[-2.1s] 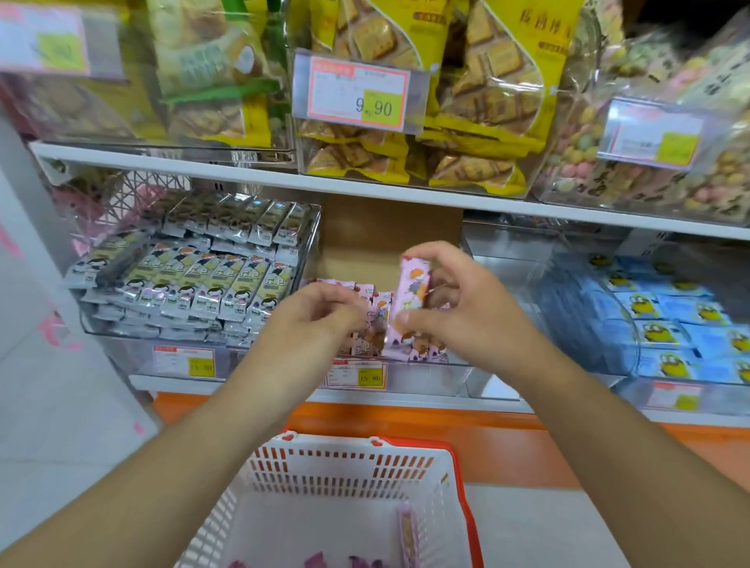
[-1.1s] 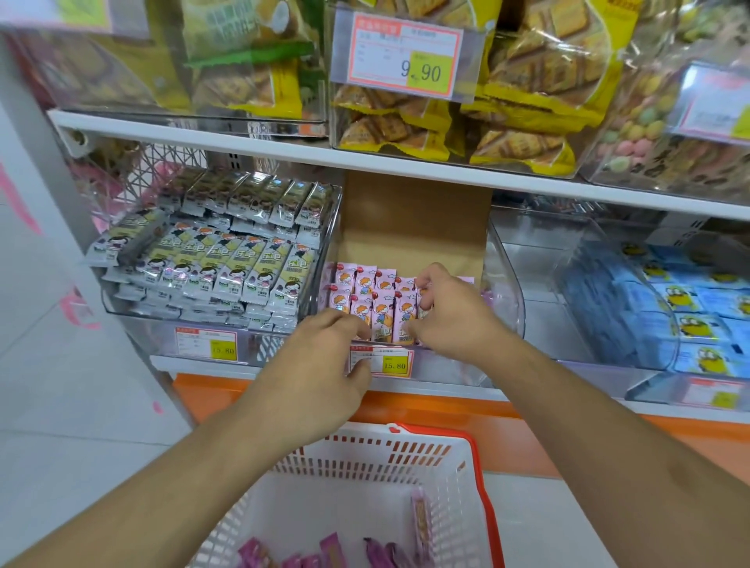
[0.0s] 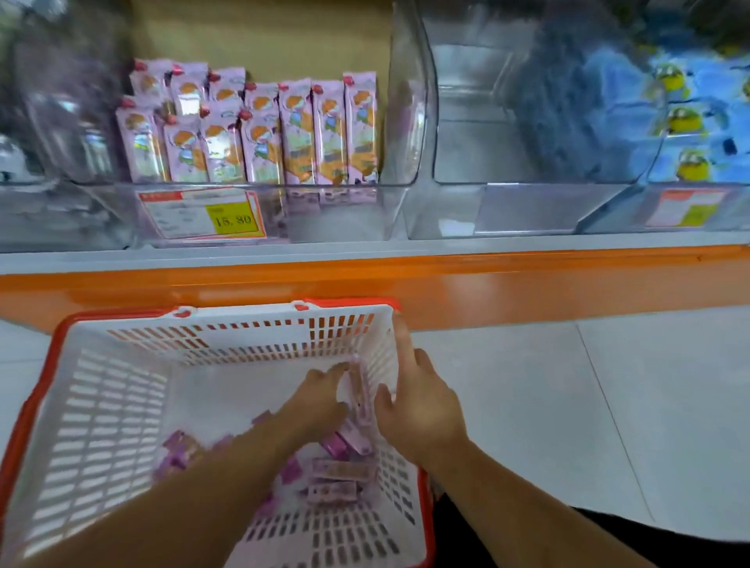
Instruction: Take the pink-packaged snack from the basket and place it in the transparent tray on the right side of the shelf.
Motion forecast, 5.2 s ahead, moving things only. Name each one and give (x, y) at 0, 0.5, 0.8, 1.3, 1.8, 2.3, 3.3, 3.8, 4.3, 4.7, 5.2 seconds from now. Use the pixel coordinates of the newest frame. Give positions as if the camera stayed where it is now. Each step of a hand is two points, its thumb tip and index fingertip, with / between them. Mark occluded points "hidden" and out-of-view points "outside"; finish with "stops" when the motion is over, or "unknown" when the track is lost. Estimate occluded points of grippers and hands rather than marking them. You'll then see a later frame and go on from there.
light pink cartoon snack bar: (360, 390) (350, 386) (348, 378) (314, 290) (267, 50) (312, 109) (287, 178) stops
light pink cartoon snack bar: (355, 438) (355, 438) (355, 438) (355, 438) (355, 438) (355, 438) (355, 438) (355, 438) (355, 438) (338, 438) (315, 367)
left hand: (348, 411)/(350, 369) (348, 380)/(344, 374) (345, 385)/(344, 346) (270, 286)/(320, 196) outside (325, 79)/(300, 51) (347, 295)/(352, 311) (316, 436)/(333, 428) (323, 425)/(330, 419) (319, 440)/(330, 420) (291, 380)/(309, 344)
right hand: (374, 370)/(403, 309) (380, 383)/(403, 313) (375, 391)/(401, 311) (347, 362)/(325, 307) (321, 91)/(336, 44) (412, 130)/(397, 38) (412, 275)/(407, 279) (376, 396)/(403, 329) (373, 393)/(401, 327) (374, 396)/(402, 327) (372, 424)/(396, 327)

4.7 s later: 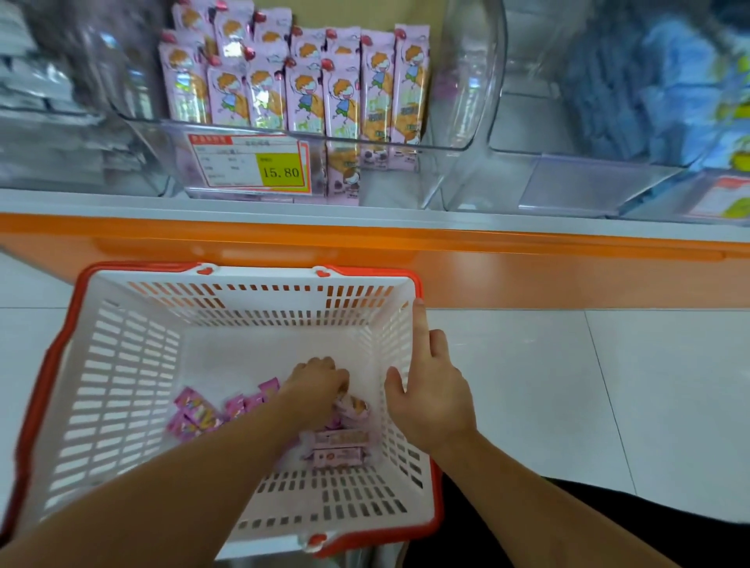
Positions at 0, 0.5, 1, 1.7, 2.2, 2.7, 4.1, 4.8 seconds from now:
light pink cartoon snack bar: (349, 405) (349, 344) (315, 145) (430, 49) (389, 97) (382, 119) (383, 144) (383, 144)
light pink cartoon snack bar: (340, 438) (340, 438) hidden hidden hidden hidden (355, 441) (334, 331)
left hand: (329, 405)/(341, 388) (324, 340)/(345, 307) (304, 209)/(345, 103) outside (406, 83)/(399, 37) (398, 92)/(392, 36) (358, 448)/(360, 426) (305, 339)/(333, 312)
right hand: (392, 366)/(426, 301) (392, 391)/(421, 300) (381, 200)/(358, 187) (466, 78)/outside (469, 94)/outside (442, 109)/outside (381, 362)/(412, 304) (396, 363)/(415, 287)

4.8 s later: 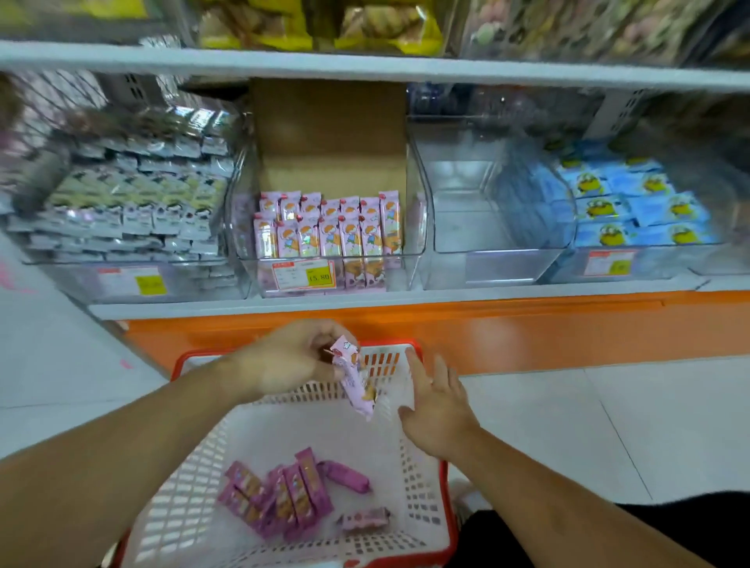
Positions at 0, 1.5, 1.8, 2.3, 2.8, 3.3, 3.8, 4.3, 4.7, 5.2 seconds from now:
light pink cartoon snack bar: (354, 376) (392, 243) (393, 244) (388, 258) stops
light pink cartoon snack bar: (364, 519) (364, 519) (364, 519) (364, 519) (364, 519) (364, 519) (360, 491) (333, 361) (321, 276) (378, 198)
left hand: (335, 379)/(352, 359) (393, 227)/(390, 204) (395, 227)/(389, 197) (367, 246)/(378, 246) (351, 450)/(355, 445) (375, 512)/(367, 519) (369, 491)/(359, 487) (335, 329)/(328, 345) (324, 215)/(312, 239) (385, 178)/(371, 170)
right hand: (404, 407)/(412, 348) (422, 237)/(422, 176) (416, 242)/(421, 178) (429, 268)/(419, 239) (397, 420)/(418, 360) (400, 419)/(422, 363) (394, 421)/(420, 361) (408, 359)/(390, 352) (316, 291)/(325, 264) (422, 194)/(417, 175)

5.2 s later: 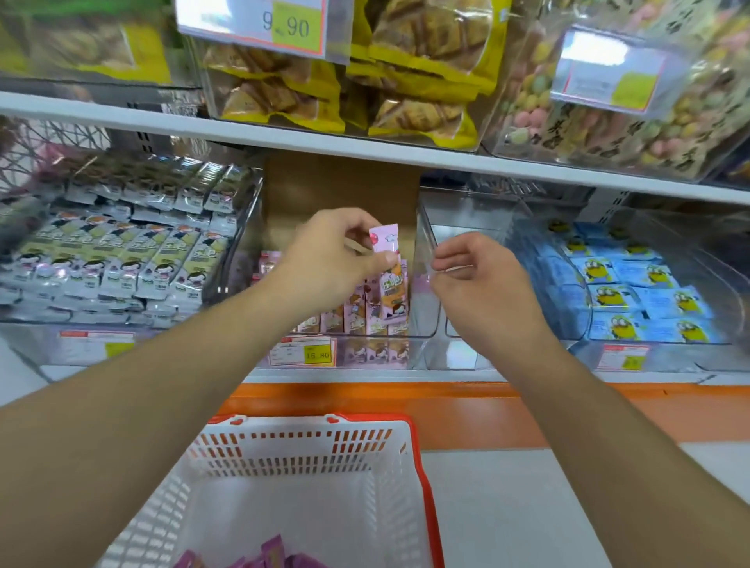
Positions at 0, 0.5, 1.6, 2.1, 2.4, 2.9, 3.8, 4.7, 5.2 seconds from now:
light pink cartoon snack bar: (390, 273) (399, 306) stops
magenta snack bar: outside outside outside outside (347, 523) (380, 438) (490, 261) (438, 273) (437, 274)
left hand: (400, 256)/(386, 244) (412, 296)/(397, 264) (314, 536)/(324, 522) outside/(317, 561) (342, 534)/(334, 522) (361, 462)/(384, 426) (427, 320)/(431, 250) (439, 342)/(467, 284) (446, 349)/(474, 288)
right hand: (439, 274)/(435, 255) (448, 299)/(439, 278) (391, 525)/(423, 450) (390, 520)/(424, 450) (389, 526)/(424, 448) (416, 407)/(404, 419) (506, 276)/(510, 281) (455, 284)/(441, 274) (473, 276)/(460, 247)

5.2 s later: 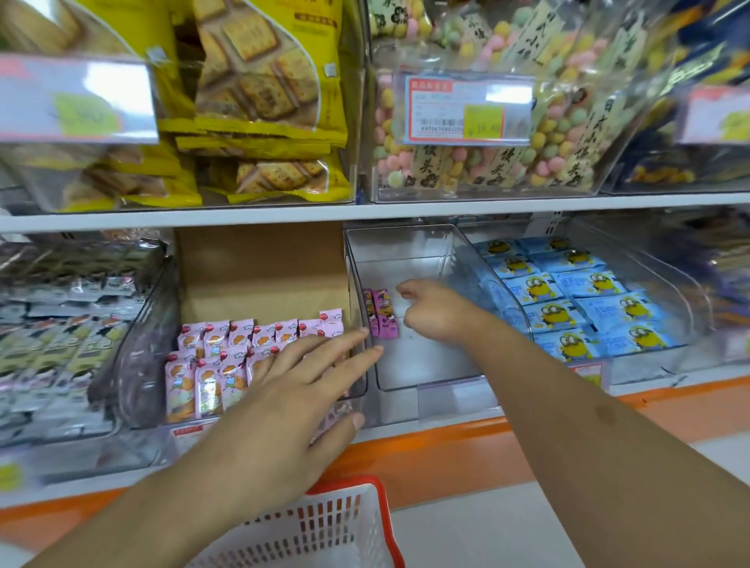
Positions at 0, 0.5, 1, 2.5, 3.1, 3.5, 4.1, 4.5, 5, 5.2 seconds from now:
magenta snack bar: outside outside outside (284, 533) (321, 421) (423, 310) (398, 313) stops
left hand: (365, 415)/(384, 342) outside/(282, 564) outside (261, 548)/(276, 478) (292, 422)/(276, 365) (371, 384)/(382, 315) (372, 386)/(386, 324) (368, 402)/(383, 332) outside outside
right hand: (413, 316)/(399, 286) (382, 521)/(364, 501) outside/(388, 526) (298, 523)/(282, 500) (341, 452)/(345, 414) (424, 317)/(432, 300) (409, 324)/(403, 316) (410, 319)/(401, 300) (372, 564)/(354, 522) outside/(378, 514)

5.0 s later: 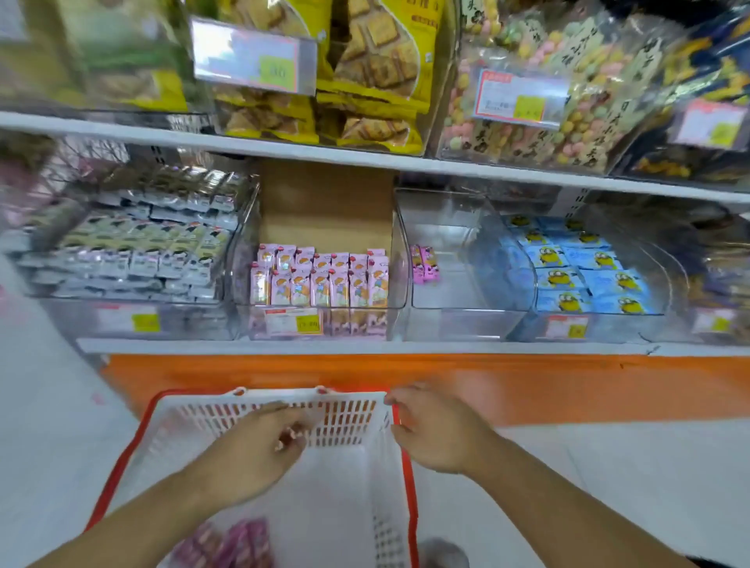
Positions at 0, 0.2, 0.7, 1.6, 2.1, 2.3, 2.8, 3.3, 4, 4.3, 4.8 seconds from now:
magenta snack bar: (259, 543) (259, 543) (259, 543) (330, 472) (402, 325) (443, 278) (455, 252) (445, 257) (442, 269) hidden hidden
left hand: (300, 440)/(316, 436) (256, 478)/(265, 454) (261, 539)/(260, 507) (329, 465)/(332, 440) (392, 306)/(380, 289) (419, 264)/(406, 239) (406, 299)/(419, 254) (408, 296)/(421, 250) (287, 461)/(289, 446) (259, 522)/(251, 480) (250, 563)/(236, 532)
right hand: (394, 422)/(382, 398) (380, 485)/(395, 405) (369, 485)/(396, 414) (379, 497)/(397, 413) (401, 365)/(411, 331) (435, 310)/(453, 291) (451, 264)/(458, 256) (439, 274)/(435, 266) (381, 433)/(374, 400) (364, 481)/(383, 416) (360, 481)/(379, 423)

